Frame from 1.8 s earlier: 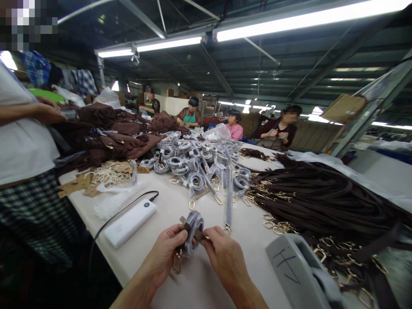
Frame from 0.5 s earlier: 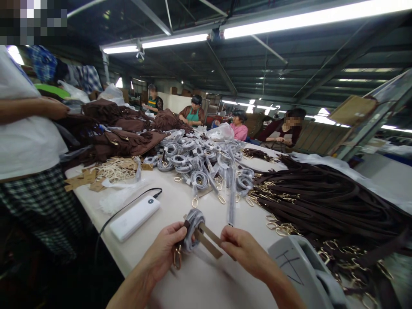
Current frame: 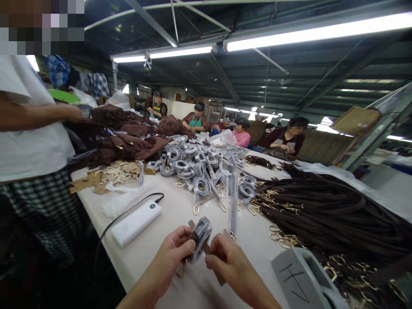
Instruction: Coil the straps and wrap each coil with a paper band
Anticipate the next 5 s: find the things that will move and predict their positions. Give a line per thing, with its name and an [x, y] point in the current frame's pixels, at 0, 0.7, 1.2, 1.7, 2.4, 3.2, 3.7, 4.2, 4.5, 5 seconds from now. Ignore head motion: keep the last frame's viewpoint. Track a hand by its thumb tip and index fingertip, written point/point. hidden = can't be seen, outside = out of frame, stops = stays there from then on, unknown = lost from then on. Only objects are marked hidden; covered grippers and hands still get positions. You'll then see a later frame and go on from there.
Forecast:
coiled strap in clear plastic wrap: [200, 237] [200, 238] [203, 240] [205, 238] [203, 236] [210, 253] [214, 262] [209, 268] [202, 235] [206, 235]
paper band strip: [207, 250] [211, 252] [203, 239] [202, 234] [201, 228] [206, 236] [212, 242] [214, 253] [208, 232] [213, 247]
left hand: [200, 242]/[200, 239] [198, 255]/[202, 241] [201, 261]/[207, 248] [205, 253]/[210, 235] [209, 242]/[207, 240] [210, 264]/[214, 256] [211, 275]/[223, 266] [205, 279]/[212, 275] [205, 234]/[205, 235] [211, 232]/[210, 234]
right hand: [208, 256]/[213, 259] [211, 240]/[207, 250] [210, 239]/[205, 248] [212, 237]/[206, 246] [207, 242]/[203, 250] [227, 248]/[224, 261] [217, 250]/[217, 258] [212, 257]/[210, 239] [223, 240]/[223, 245] [213, 248]/[213, 259]

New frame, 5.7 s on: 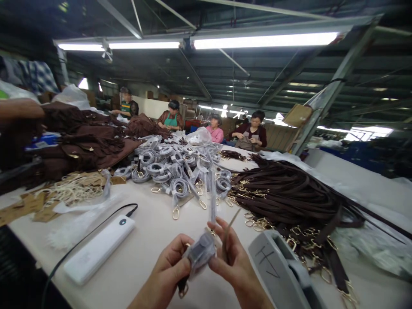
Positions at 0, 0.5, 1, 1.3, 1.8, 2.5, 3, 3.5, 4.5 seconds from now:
coiled strap in clear plastic wrap: [201, 251] [207, 260] [199, 269] [193, 248] [200, 249] [201, 248] [201, 250] [213, 274] [211, 272]
paper band strip: [227, 236] [218, 245] [200, 260] [224, 228] [217, 258] [216, 255] [220, 268] [214, 260] hidden
left hand: [190, 257]/[193, 255] [204, 278]/[210, 273] [208, 267]/[216, 275] [188, 252]/[200, 250] [197, 258]/[208, 256] [203, 257]/[208, 263] [202, 266]/[204, 276] [211, 295]/[215, 304] [207, 298]/[213, 298]
right hand: [206, 255]/[214, 224] [217, 255]/[207, 244] [214, 256]/[201, 249] [225, 240]/[221, 243] [218, 260]/[223, 292] [222, 255]/[219, 253] [221, 281]/[211, 272] [215, 274]/[222, 276] [213, 277]/[212, 284]

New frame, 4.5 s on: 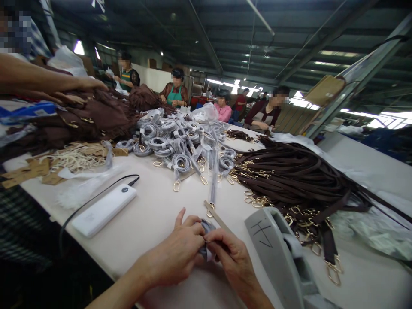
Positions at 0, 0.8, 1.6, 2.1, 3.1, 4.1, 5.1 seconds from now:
coiled strap in clear plastic wrap: [206, 238] [199, 231] [199, 233] [201, 233] [202, 236] [202, 236] [200, 240]
paper band strip: hidden hidden hidden hidden [199, 259] [199, 256] [198, 249]
left hand: [201, 258]/[206, 258] [206, 246]/[208, 254] [201, 252]/[205, 254] [198, 250]/[203, 253] [192, 254]/[201, 258] [191, 254]/[202, 257] [201, 257]/[206, 255]
right hand: [208, 242]/[206, 247] [206, 240]/[205, 246] [203, 241]/[203, 250] [204, 242]/[201, 252] [205, 259]/[195, 264] [206, 256]/[194, 250] [207, 257]/[203, 242]

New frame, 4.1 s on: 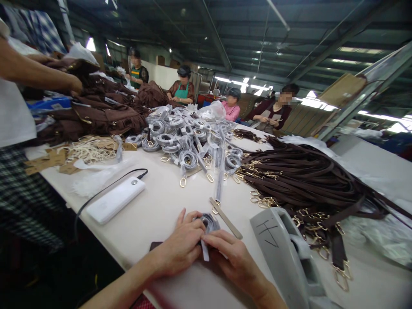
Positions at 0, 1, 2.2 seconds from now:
coiled strap in clear plastic wrap: [209, 230] [207, 234] [226, 216]
paper band strip: [205, 249] [205, 241] [222, 221]
left hand: [197, 246]/[208, 250] [207, 250]/[212, 248] [227, 230]/[227, 226]
right hand: [212, 249]/[200, 243] [213, 250]/[210, 235] [338, 276]/[344, 294]

